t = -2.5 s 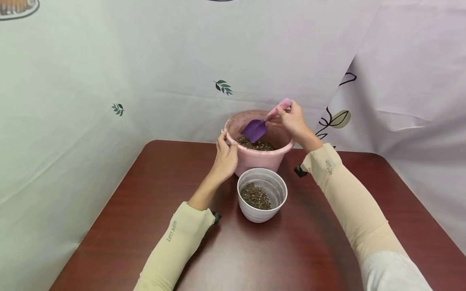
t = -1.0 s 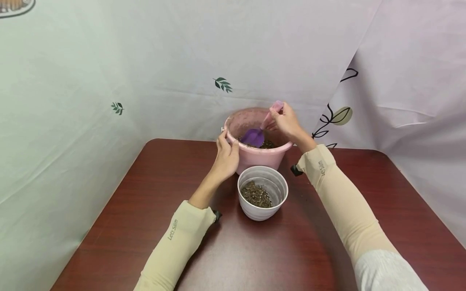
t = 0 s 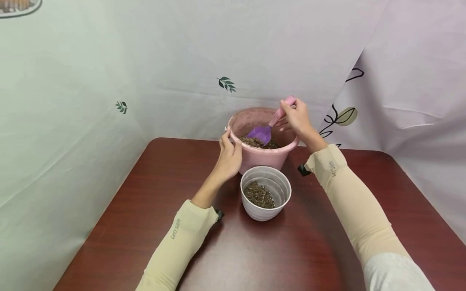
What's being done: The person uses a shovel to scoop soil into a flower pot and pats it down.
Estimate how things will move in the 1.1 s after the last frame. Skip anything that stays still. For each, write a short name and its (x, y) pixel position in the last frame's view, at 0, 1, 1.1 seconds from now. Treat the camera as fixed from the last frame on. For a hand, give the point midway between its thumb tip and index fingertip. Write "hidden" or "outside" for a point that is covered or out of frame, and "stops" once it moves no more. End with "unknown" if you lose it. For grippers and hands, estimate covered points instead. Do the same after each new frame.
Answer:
purple shovel with pink handle: (271, 124) (283, 126) (283, 126)
right hand: (280, 104) (298, 110) (298, 111)

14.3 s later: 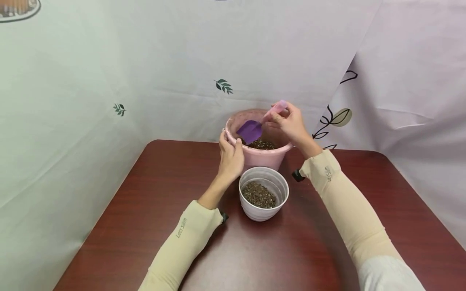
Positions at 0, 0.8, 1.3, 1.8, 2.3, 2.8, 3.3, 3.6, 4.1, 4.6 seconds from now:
purple shovel with pink handle: (262, 121) (260, 126) (259, 129) (260, 131) (261, 132) (262, 129) (264, 126) (262, 127) (264, 125) (271, 124)
right hand: (269, 109) (264, 114) (261, 117) (261, 118) (263, 116) (268, 111) (273, 108) (271, 109) (274, 108) (284, 107)

